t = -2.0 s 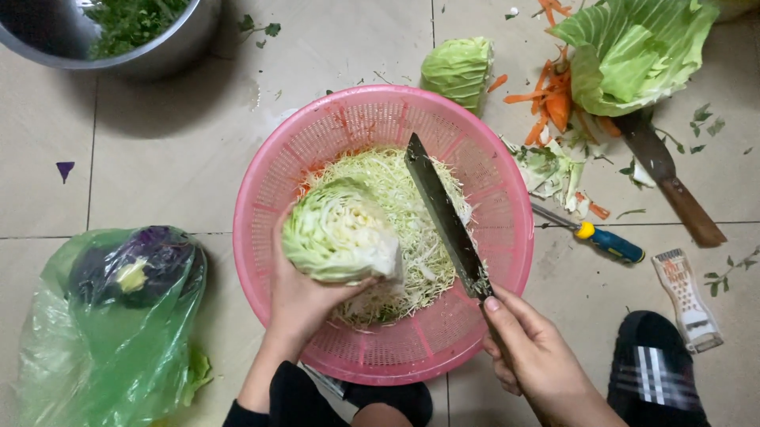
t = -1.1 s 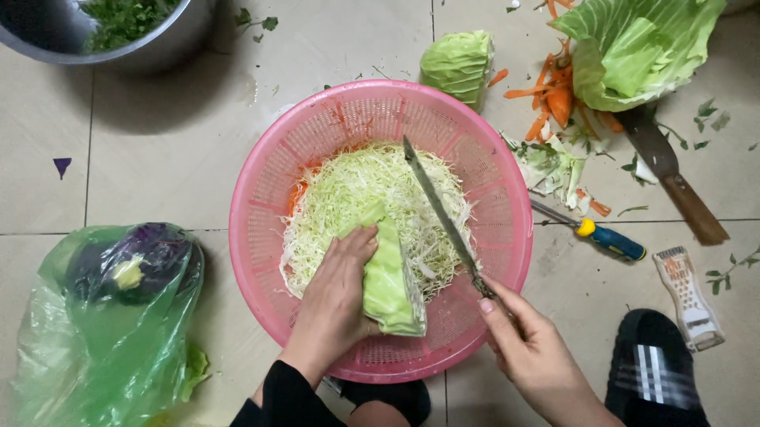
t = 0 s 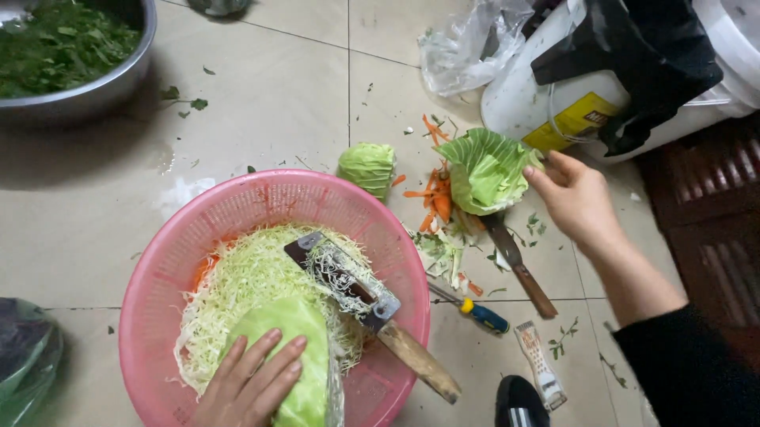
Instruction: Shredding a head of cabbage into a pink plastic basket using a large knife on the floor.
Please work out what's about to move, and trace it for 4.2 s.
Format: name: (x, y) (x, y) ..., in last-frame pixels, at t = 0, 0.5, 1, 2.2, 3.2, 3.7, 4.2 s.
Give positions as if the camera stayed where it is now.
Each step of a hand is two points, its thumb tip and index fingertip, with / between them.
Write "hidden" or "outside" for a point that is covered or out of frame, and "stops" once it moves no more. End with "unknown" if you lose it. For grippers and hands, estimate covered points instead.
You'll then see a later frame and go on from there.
cut head of green cabbage: (289, 359) (310, 307) (318, 252) (370, 269) (345, 240) (350, 231) (346, 229)
large slicing knife with wooden handle: (362, 302) (362, 302) (362, 302) (431, 285) (399, 295) (371, 255) (362, 254)
left hand: (283, 387)/(298, 362) (332, 364)/(265, 286) (307, 256)/(314, 240) (375, 312)/(341, 239) (374, 272)/(333, 202) (373, 279)/(314, 208) (371, 278)/(309, 211)
right hand: (530, 173)/(553, 157) (566, 302)/(554, 283) (599, 323)/(584, 307) (471, 346)/(475, 307) (437, 322)/(422, 288) (410, 271)/(394, 249) (406, 274)/(391, 250)

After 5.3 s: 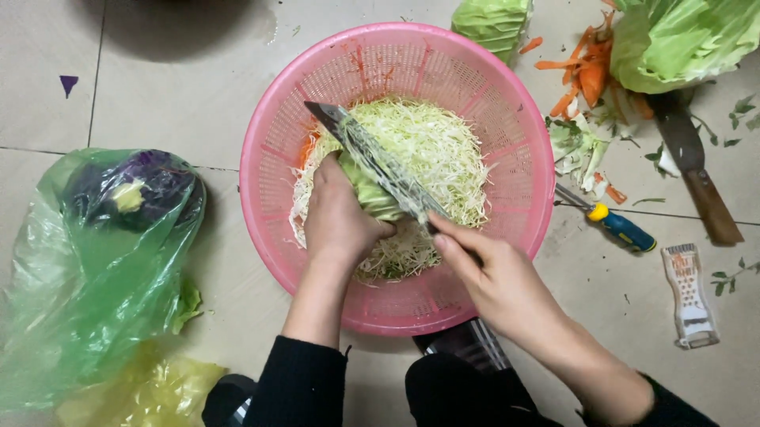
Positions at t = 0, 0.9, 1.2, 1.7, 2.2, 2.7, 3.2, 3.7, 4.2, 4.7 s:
cut head of green cabbage: (372, 186) (380, 185) (366, 188) (377, 181) (362, 181) (381, 179) (383, 173) (373, 177) (382, 176) (365, 184)
large slicing knife with wooden handle: (401, 193) (405, 186) (415, 224) (407, 192) (403, 205) (404, 180) (406, 183) (406, 197) (408, 189) (404, 210)
left hand: (393, 236)/(338, 161) (395, 233)/(337, 159) (387, 219)/(337, 158) (399, 235)/(339, 155) (398, 232)/(339, 155) (396, 230)/(343, 156) (397, 228)/(341, 155) (392, 225)/(337, 160) (398, 226)/(338, 152) (369, 204)/(335, 149)
right hand: (440, 250)/(431, 220) (438, 231)/(421, 208) (466, 298)/(450, 261) (444, 246)/(437, 218) (446, 271)/(436, 238) (439, 221)/(425, 204) (453, 238)/(437, 217) (450, 257)/(440, 230) (449, 238)/(439, 222) (455, 285)/(446, 252)

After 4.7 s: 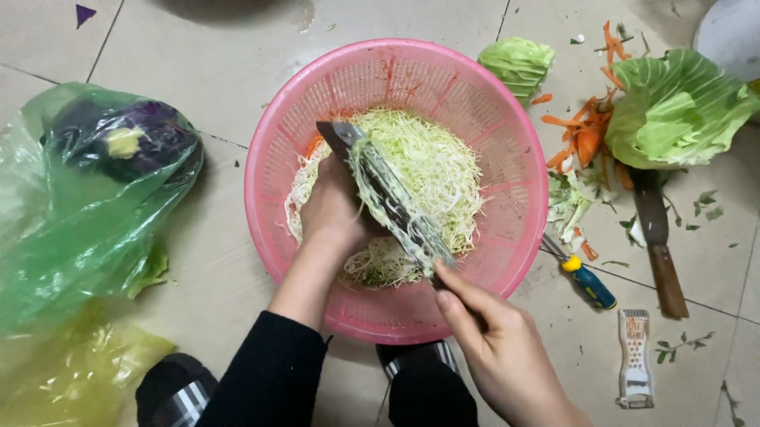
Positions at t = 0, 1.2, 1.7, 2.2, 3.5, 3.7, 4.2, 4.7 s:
cut head of green cabbage: (368, 192) (367, 185) (376, 188) (387, 185) (385, 185) (379, 180) (269, 133) (317, 158)
large slicing knife with wooden handle: (406, 225) (414, 227) (412, 216) (409, 196) (412, 202) (415, 197) (476, 197) (460, 229)
left hand: (368, 212)/(346, 152) (393, 233)/(353, 156) (388, 238)/(348, 163) (391, 241)/(351, 158) (392, 241)/(348, 159) (391, 241)/(345, 154) (281, 184)/(257, 114) (324, 214)/(290, 136)
right hand: (443, 308)/(438, 275) (456, 310)/(441, 277) (439, 283)/(435, 256) (432, 229)/(420, 218) (441, 244)/(427, 230) (443, 238)/(431, 226) (494, 231)/(472, 248) (483, 267)/(465, 291)

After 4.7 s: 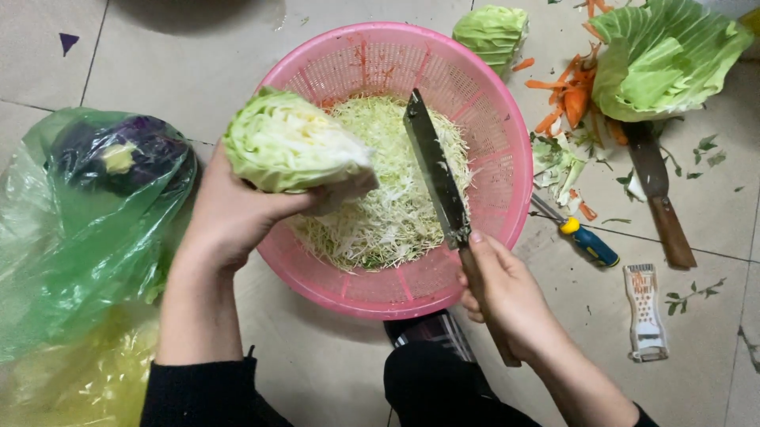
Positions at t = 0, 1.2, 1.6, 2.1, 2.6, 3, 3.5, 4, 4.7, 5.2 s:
cut head of green cabbage: (297, 147) (378, 173) (377, 168) (370, 173) (375, 167) (379, 164) (381, 170) (368, 167) (377, 168) (368, 171)
large slicing knife with wooden handle: (449, 204) (401, 180) (408, 178) (412, 202) (409, 184) (407, 179) (424, 182) (406, 192) (410, 185) (413, 196)
left hand: (310, 201)/(270, 130) (398, 221)/(347, 143) (394, 221)/(346, 143) (392, 216)/(354, 139) (391, 220)/(346, 149) (390, 222)/(347, 146) (389, 219)/(347, 143) (391, 220)/(341, 148) stops
right hand: (475, 238)/(460, 264) (433, 239)/(422, 211) (435, 233)/(421, 210) (450, 278)/(440, 246) (434, 237)/(424, 214) (437, 212)/(424, 197) (457, 225)/(440, 216) (437, 250)/(421, 223) (434, 222)/(422, 206) (450, 257)/(436, 234)

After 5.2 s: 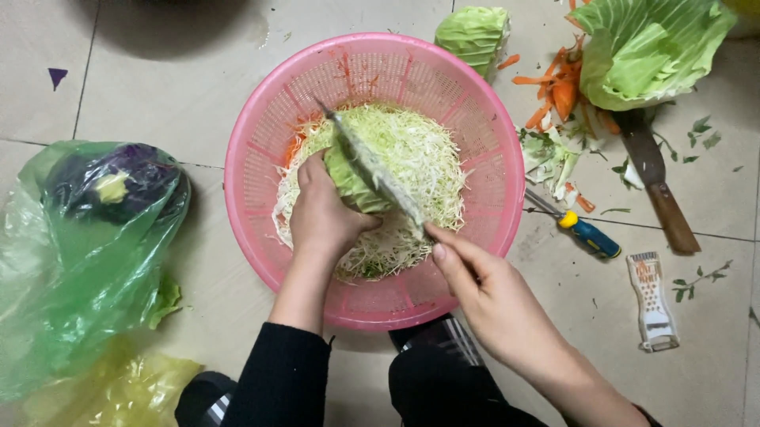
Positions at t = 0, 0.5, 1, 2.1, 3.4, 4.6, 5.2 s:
cut head of green cabbage: (355, 176) (347, 176) (359, 171) (351, 179) (289, 197) (297, 186) (365, 207)
large slicing knife with wooden handle: (399, 198) (389, 202) (390, 179) (388, 194) (471, 197) (440, 209) (453, 199)
left hand: (380, 227)/(327, 156) (378, 228)/(322, 158) (377, 229)/(330, 158) (387, 222)/(323, 161) (255, 236)/(276, 180) (275, 203)/(308, 172) (369, 218)/(335, 188)
right hand: (439, 258)/(426, 234) (427, 262)/(411, 233) (423, 216)/(410, 198) (431, 257)/(412, 230) (486, 236)/(478, 255) (467, 247)/(453, 276) (486, 248)/(465, 266)

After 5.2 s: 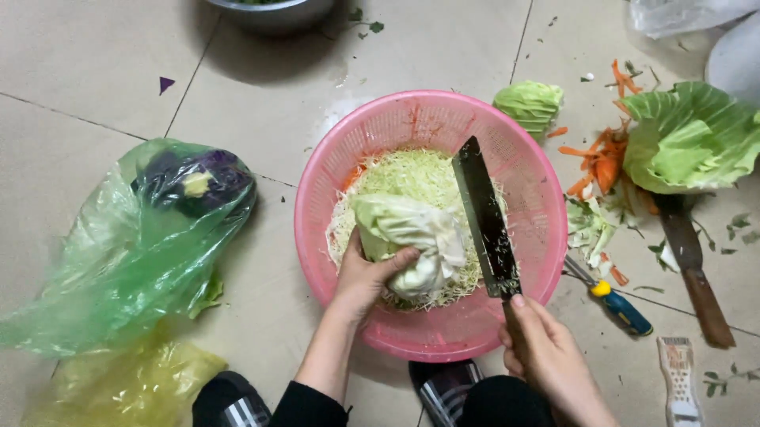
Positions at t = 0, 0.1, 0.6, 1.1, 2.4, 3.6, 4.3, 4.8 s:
cut head of green cabbage: (410, 243) (415, 244) (425, 238) (443, 233) (482, 288) (455, 266) (414, 223) (410, 214)
large slicing knife with wooden handle: (494, 249) (494, 245) (513, 239) (502, 235) (486, 209) (486, 209) (500, 220) (443, 268)
left hand: (415, 254)/(383, 221) (421, 260)/(386, 220) (417, 280)/(409, 207) (434, 266)/(445, 225) (461, 330)/(427, 234) (450, 325)/(427, 217) (437, 267)/(378, 190) (426, 256)/(392, 206)
right hand: (518, 302)/(493, 316) (521, 304)/(497, 310) (520, 305)/(516, 289) (516, 290)/(530, 260) (514, 352)/(582, 219) (476, 364)/(523, 215) (522, 298)/(533, 265) (481, 355)/(475, 311)

